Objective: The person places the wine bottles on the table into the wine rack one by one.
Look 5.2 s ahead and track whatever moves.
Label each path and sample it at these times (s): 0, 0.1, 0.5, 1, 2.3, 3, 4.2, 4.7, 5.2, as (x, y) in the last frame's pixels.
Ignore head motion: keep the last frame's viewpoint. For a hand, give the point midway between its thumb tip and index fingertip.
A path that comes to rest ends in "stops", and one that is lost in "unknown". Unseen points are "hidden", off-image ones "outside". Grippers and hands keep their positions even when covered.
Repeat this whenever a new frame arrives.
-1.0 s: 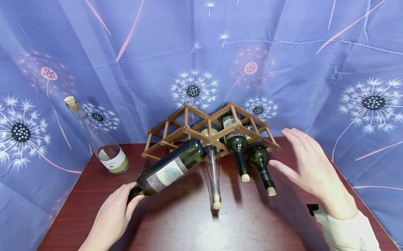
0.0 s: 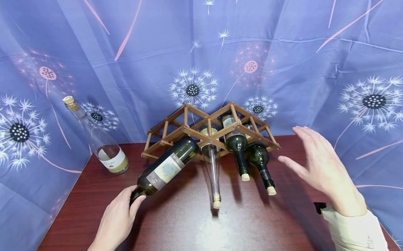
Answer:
dark green wine bottle with picture label: (162, 172) (162, 172) (164, 172) (167, 173) (173, 177) (175, 177) (182, 170) (183, 165) (185, 161)
left hand: (143, 192) (143, 192) (147, 193) (153, 196) (166, 207) (171, 210) (182, 201) (185, 196) (186, 192)

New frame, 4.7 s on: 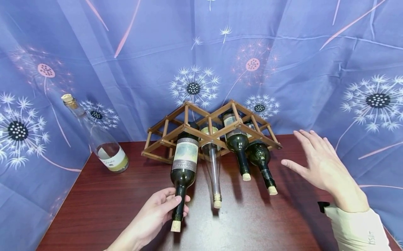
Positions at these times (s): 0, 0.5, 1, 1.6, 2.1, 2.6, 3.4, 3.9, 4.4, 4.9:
dark green wine bottle with picture label: (184, 165) (186, 160) (186, 156) (187, 152) (187, 148) (187, 144) (186, 140) stops
left hand: (185, 196) (187, 192) (189, 186) (191, 180) (192, 176) (191, 171) (191, 164) (190, 162) stops

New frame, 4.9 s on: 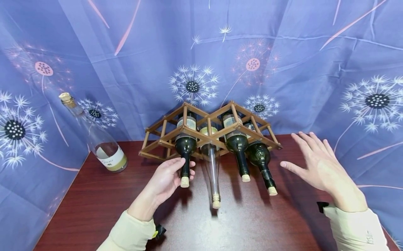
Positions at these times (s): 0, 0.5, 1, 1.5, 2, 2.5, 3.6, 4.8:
left hand: (190, 160) (188, 161) (178, 161) (159, 154) (139, 150) (124, 148) (101, 144) (104, 142)

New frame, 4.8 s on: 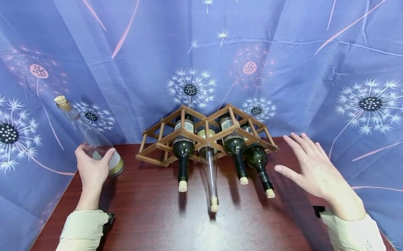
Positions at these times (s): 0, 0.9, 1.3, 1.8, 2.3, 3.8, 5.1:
clear wine bottle with white and yellow label: (95, 141) (88, 139) (83, 135) (77, 132) (82, 133) (111, 135) (145, 140)
left hand: (100, 145) (97, 143) (97, 140) (99, 138) (103, 137) (126, 138) (162, 144)

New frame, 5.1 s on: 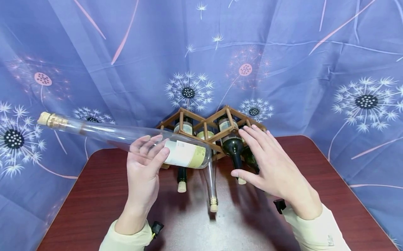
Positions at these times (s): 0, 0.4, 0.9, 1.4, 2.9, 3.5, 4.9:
clear wine bottle with white and yellow label: (142, 142) (149, 143) (160, 145) (169, 147) (177, 152) (178, 152) (192, 147)
left hand: (160, 145) (167, 146) (177, 149) (186, 151) (195, 155) (196, 153) (176, 156)
right hand: (239, 153) (232, 155) (221, 158) (216, 159) (217, 159) (219, 157) (229, 150)

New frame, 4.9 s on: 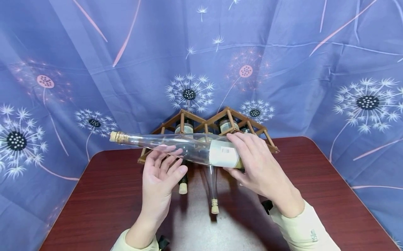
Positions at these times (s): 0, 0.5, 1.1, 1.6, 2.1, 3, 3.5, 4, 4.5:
clear wine bottle with white and yellow label: (193, 148) (198, 147) (202, 147) (204, 150) (204, 152) (200, 156) (197, 159) (195, 161) (194, 163)
left hand: (177, 158) (171, 160) (166, 164) (162, 161) (164, 161) (176, 162) (184, 163) (189, 163) (190, 164)
right hand: (229, 152) (234, 150) (236, 150) (238, 151) (238, 152) (235, 155) (233, 157) (231, 159) (230, 160)

